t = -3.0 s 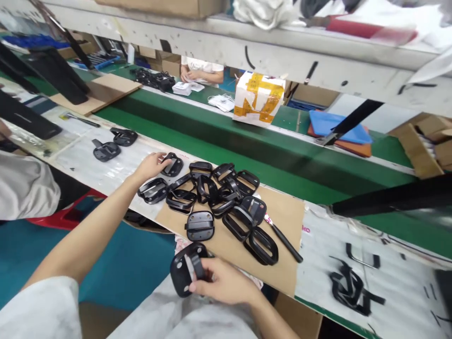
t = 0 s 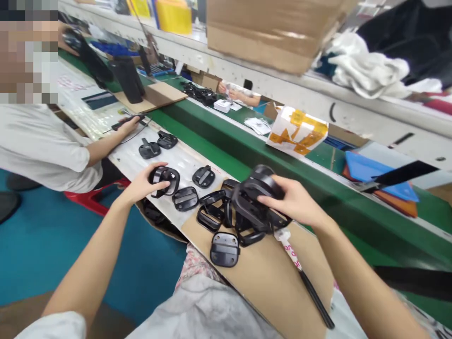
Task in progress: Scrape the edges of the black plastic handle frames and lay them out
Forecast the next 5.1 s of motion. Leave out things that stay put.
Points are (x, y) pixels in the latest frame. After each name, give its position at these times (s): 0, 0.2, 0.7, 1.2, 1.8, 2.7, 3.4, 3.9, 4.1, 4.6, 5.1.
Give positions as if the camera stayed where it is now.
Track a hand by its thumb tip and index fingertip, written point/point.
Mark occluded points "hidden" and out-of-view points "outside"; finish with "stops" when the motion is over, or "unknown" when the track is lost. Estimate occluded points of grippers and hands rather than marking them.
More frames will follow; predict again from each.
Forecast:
black plastic handle frame: (260, 198) (197, 167) (188, 172) (182, 178) stops
black plastic handle frame: hidden hidden hidden hidden (279, 212) (272, 178) (187, 160) (191, 157) stops
left hand: (171, 180)/(167, 163) (173, 175)/(169, 162) (177, 185)/(162, 165) (157, 188)/(148, 177) (217, 300)/(219, 297) (222, 262)/(222, 266) (221, 265)/(222, 262) (218, 260)/(220, 262) (217, 257)/(218, 263) (220, 256)/(219, 263) (257, 201)/(254, 203)
right hand: (258, 197)/(259, 192) (199, 167)/(202, 164) (191, 175)/(184, 166) (202, 173)/(196, 164) (287, 218)/(292, 204) (275, 178)/(275, 175) (189, 164)/(186, 161) (209, 160)/(207, 153) (243, 171)/(241, 166) (256, 235)/(269, 200) (267, 237)/(258, 223)

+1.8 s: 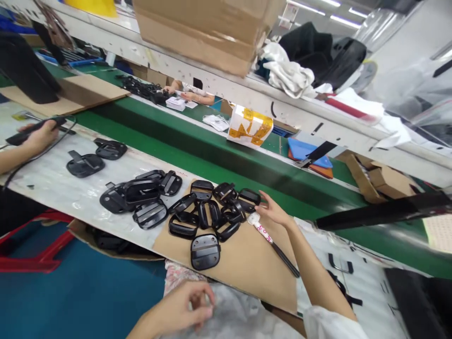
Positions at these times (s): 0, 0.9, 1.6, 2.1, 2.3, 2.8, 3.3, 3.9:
black plastic handle frame: (249, 200) (238, 171) (145, 170) (150, 165) stops
black plastic handle frame: (225, 193) (225, 193) (225, 193) (225, 193) (225, 193) (225, 193) (222, 189) (211, 167)
bunch of black plastic handle frames: (230, 223) (230, 223) (230, 223) (230, 223) (230, 223) (230, 223) (232, 220) (254, 213)
left hand: (208, 304)/(209, 299) (206, 265)/(207, 268) (206, 267)/(207, 264) (202, 264)/(205, 265) (201, 262)/(203, 267) (203, 260)/(204, 266) (228, 196)/(226, 199) (220, 164)/(217, 160)
right hand: (256, 204)/(258, 190) (240, 171)/(240, 168) (148, 174)/(144, 171) (172, 165)/(169, 158) (210, 170)/(208, 165) (233, 227)/(239, 192) (243, 226)/(233, 215) (261, 217)/(262, 210)

